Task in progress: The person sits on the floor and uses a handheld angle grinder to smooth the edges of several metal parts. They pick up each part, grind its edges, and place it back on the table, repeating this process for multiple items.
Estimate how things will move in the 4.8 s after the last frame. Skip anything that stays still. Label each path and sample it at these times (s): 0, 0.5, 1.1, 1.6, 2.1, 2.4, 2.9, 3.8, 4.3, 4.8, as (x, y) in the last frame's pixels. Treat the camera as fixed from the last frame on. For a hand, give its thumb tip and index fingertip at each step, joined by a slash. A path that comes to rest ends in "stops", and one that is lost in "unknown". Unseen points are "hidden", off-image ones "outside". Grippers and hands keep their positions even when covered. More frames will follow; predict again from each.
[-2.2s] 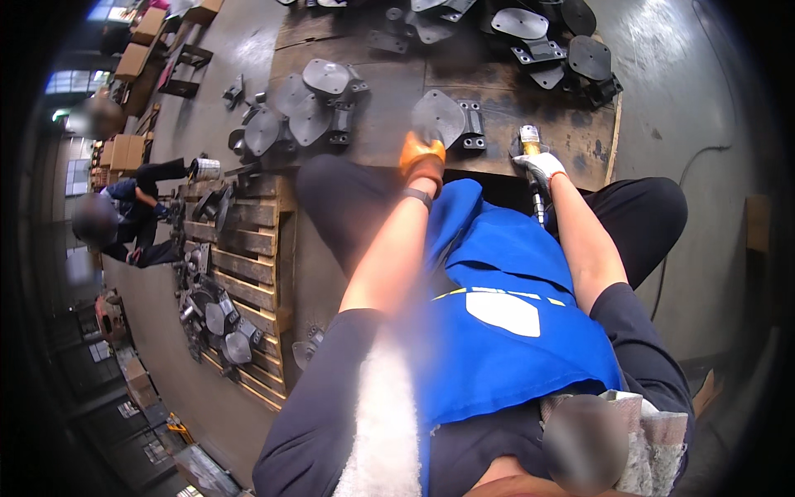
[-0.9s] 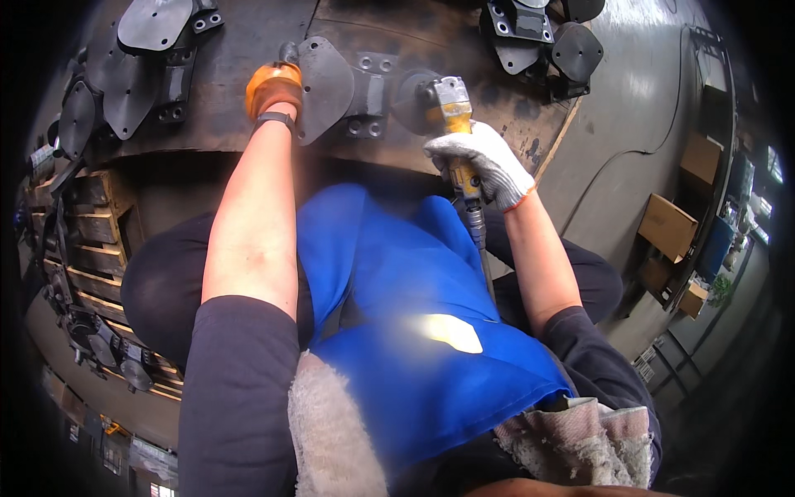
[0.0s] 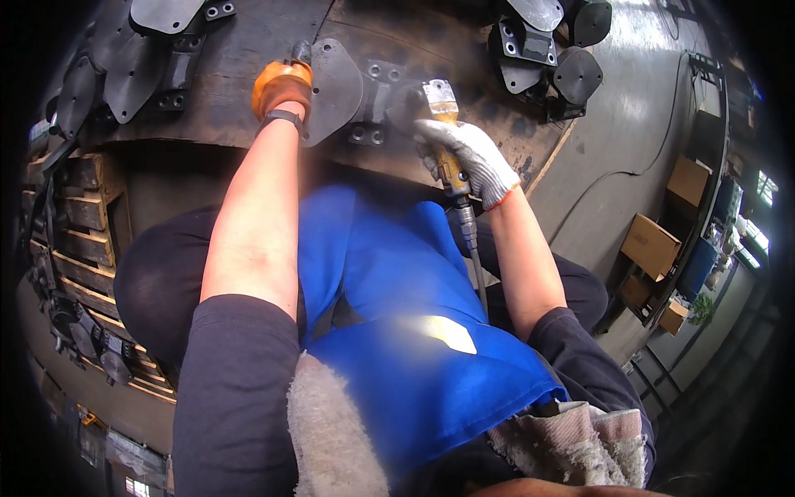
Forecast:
yellow angle grinder: (445, 134) (434, 130) (444, 170) (423, 172) (425, 173) (433, 169) (435, 160) (432, 144) (432, 146) (433, 172)
right hand: (419, 123)/(420, 141) (413, 123)/(416, 142) (421, 182)/(431, 189) (397, 182)/(412, 188) (402, 184)/(415, 191) (411, 179)/(419, 188) (411, 166)/(418, 174) (407, 148)/(414, 159) (408, 148)/(414, 160) (410, 178)/(417, 188)

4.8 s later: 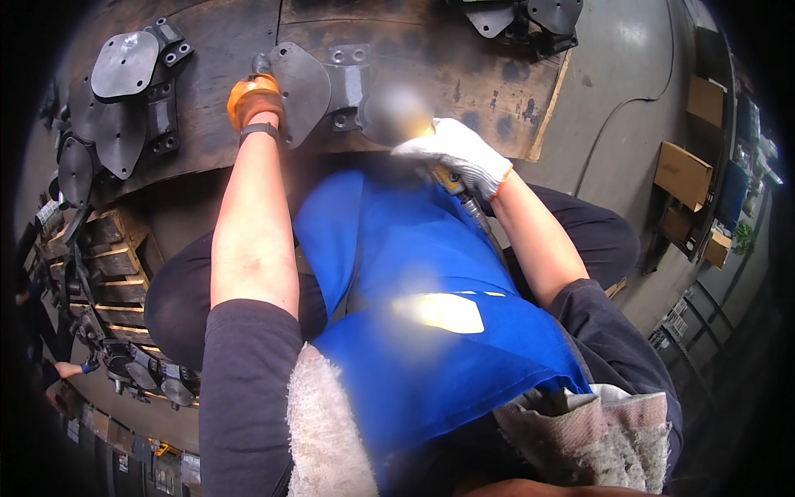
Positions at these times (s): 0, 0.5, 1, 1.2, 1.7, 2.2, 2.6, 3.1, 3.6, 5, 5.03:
yellow angle grinder: (424, 139) (421, 136) (413, 130) (420, 131) (418, 134) (416, 132) (419, 118) (422, 124) (412, 114) (409, 124) (406, 121)
right hand: (400, 151)/(413, 158) (401, 148)/(413, 159) (388, 144)/(401, 148) (395, 144)/(406, 149) (395, 149)/(404, 150) (391, 148)/(404, 148) (393, 136)/(408, 138) (397, 142)/(407, 141) (391, 131)/(404, 138) (385, 143)/(397, 147) (382, 140)/(395, 144)

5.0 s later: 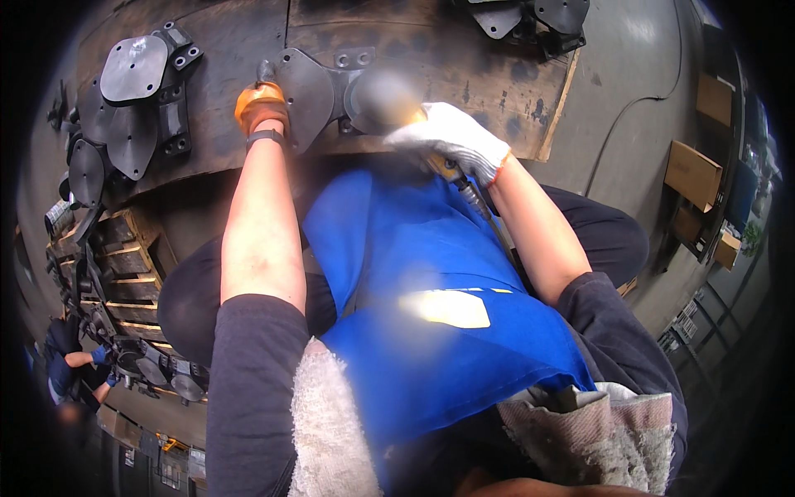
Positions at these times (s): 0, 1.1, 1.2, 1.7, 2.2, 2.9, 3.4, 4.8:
yellow angle grinder: (415, 123) (411, 116) (413, 121) (430, 145) (471, 136) (629, 146) (665, 195) (652, 184)
metal bracket with oval plate: (314, 97) (317, 95) (318, 96) (315, 97) (327, 93) (310, 87) (209, 86) (236, 104)
metal bracket with oval plate: hidden hidden hidden hidden outside outside outside (472, 105)
left hand: (264, 61)/(260, 89) (267, 62)/(262, 89) (268, 61)/(261, 88) (265, 63)/(260, 89) (269, 79)/(267, 91) (263, 61)/(249, 67) (198, 84)/(186, 84) (311, 78)/(334, 84)
right hand: (391, 142)/(404, 146) (388, 134)/(402, 141) (390, 136)/(404, 145) (408, 163)/(419, 164) (444, 151)/(450, 151) (624, 149)/(597, 137) (680, 185)/(664, 163) (659, 166)/(646, 157)

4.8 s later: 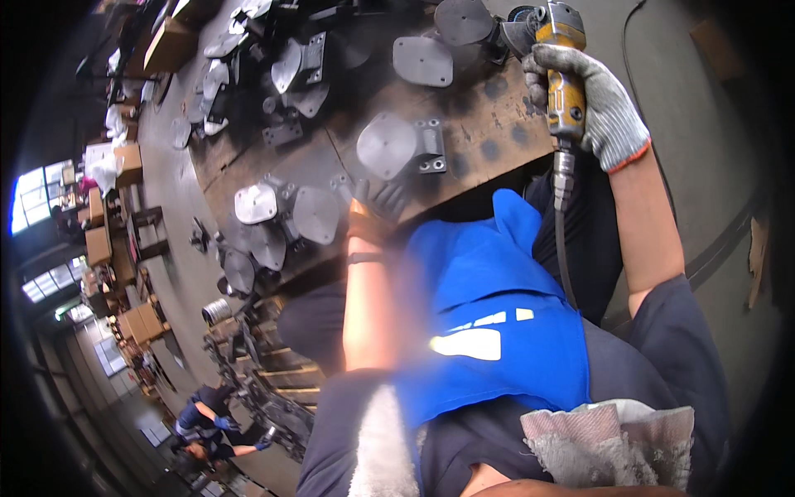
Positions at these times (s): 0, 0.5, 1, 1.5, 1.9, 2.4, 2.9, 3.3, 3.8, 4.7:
yellow angle grinder: (562, 72) (518, 79) (505, 81) (526, 93) (489, 121) (452, 142) (457, 137) (445, 152) stops
metal bracket with oval plate: (396, 145) (399, 217) (399, 217) (419, 141) (414, 152) (400, 171) stops
left hand: (359, 179)/(381, 176) (368, 214)/(378, 207) (409, 224)/(397, 220) (411, 171)/(412, 178) (428, 173)/(415, 170) (424, 158)/(441, 158) (481, 159)/(463, 139) (463, 148)/(460, 157) (483, 173)/(461, 167) (476, 155)/(463, 159)
right hand: (539, 55)/(534, 62) (488, 66)/(490, 67) (474, 72)/(478, 69) (496, 93)/(493, 102) (473, 130)/(477, 131) (434, 160)/(437, 157) (452, 143)/(450, 148) (448, 161)/(448, 163) (433, 149)/(426, 158) (430, 155)/(427, 159)

